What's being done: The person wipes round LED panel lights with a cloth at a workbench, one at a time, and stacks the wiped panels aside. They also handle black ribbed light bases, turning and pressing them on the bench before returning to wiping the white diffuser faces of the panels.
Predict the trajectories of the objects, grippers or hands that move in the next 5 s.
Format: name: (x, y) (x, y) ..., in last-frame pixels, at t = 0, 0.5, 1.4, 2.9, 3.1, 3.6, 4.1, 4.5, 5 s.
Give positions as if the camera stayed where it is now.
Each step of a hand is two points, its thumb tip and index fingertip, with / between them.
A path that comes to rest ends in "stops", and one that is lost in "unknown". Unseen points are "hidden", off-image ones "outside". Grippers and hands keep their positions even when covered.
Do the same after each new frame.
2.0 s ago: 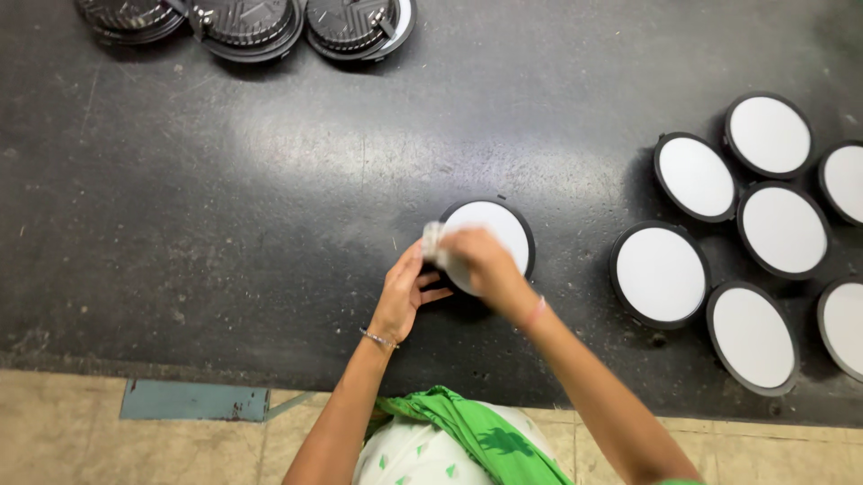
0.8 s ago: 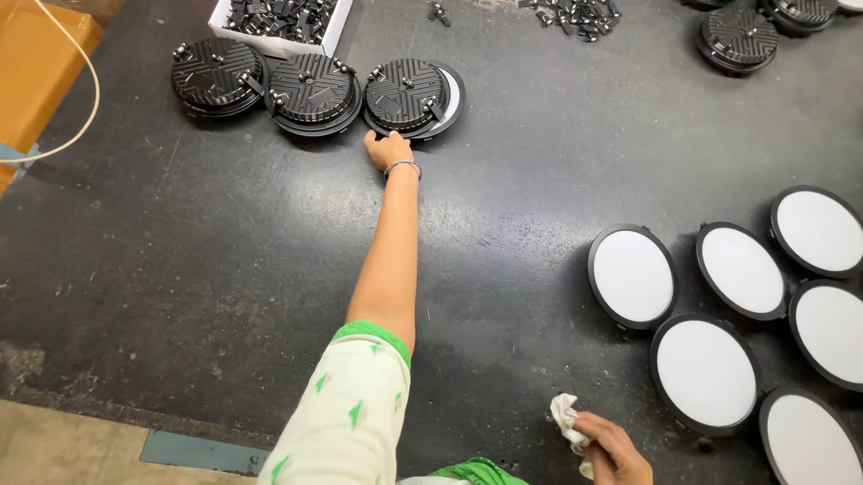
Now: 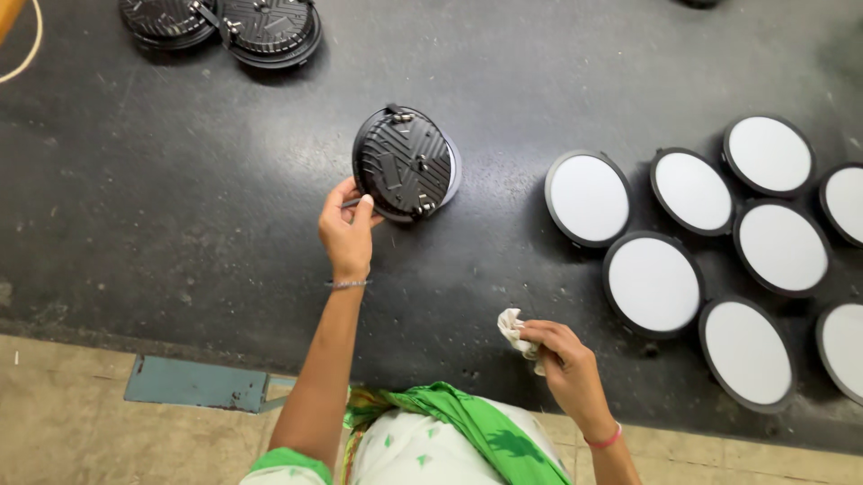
crumpled white cloth: (516, 333) (551, 323) (461, 364) (522, 366) (514, 336) (459, 190) (417, 173) (400, 178) (390, 281)
round black-rimmed LED panel: (402, 162) (471, 297) (466, 294) (500, 297) (547, 290) (554, 296) stops
round black-rimmed LED panel: (423, 172) (423, 172) (423, 172) (423, 172) (423, 172) (406, 169) (377, 218) stops
left hand: (367, 196)/(358, 178) (411, 308)/(422, 298) (411, 294)/(417, 283) (454, 302)/(450, 273) (497, 303)/(496, 278) (389, 193)/(374, 181) (371, 259)/(347, 221) (371, 258)/(349, 218) (356, 268)/(353, 218)
right hand: (546, 350)/(523, 332) (578, 343)/(561, 325) (502, 360)/(460, 362) (557, 373)/(521, 365) (549, 345)/(521, 334) (475, 207)/(465, 188) (428, 191)/(417, 178) (414, 198)/(399, 183) (425, 275)/(392, 271)

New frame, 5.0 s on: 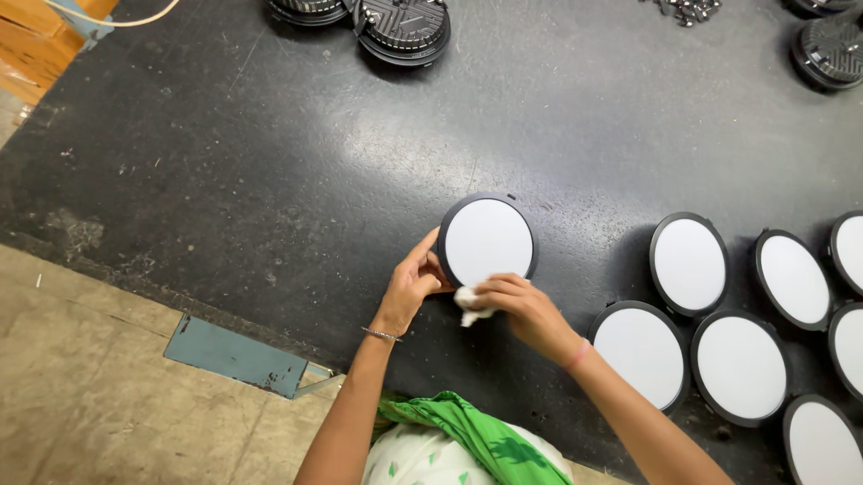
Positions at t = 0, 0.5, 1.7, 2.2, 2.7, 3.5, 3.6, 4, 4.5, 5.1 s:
crumpled white cloth: (471, 303) (472, 200) (519, 350) (538, 366) (532, 353) (542, 371) (549, 362) (511, 262) (482, 286) (425, 274)
round black-rimmed LED panel: (488, 244) (493, 249) (572, 210) (630, 172) stops
round black-rimmed LED panel: (403, 22) (403, 22) (403, 22) (403, 22) (408, 44) (498, 300) (490, 301) (483, 295) (488, 296) (490, 292)
round black-rimmed LED panel: (405, 46) (405, 46) (405, 46) (405, 46) (412, 65) (427, 158) stops
left hand: (437, 281)/(443, 230) (456, 268)/(446, 232) (524, 224)/(518, 192) (438, 76)/(425, 72) (385, 67)/(360, 47) (463, 344)/(478, 334) (453, 348)/(465, 338) (441, 303)/(432, 278) (446, 304)/(441, 276) (444, 303)/(439, 282)
right hand: (507, 304)/(477, 294) (505, 220)/(481, 201) (553, 383)/(530, 358) (560, 391)/(545, 371) (550, 375)/(539, 356) (567, 393)/(550, 373) (572, 383)/(556, 363) (529, 279)/(516, 262) (505, 311)/(487, 294) (451, 285)/(433, 274)

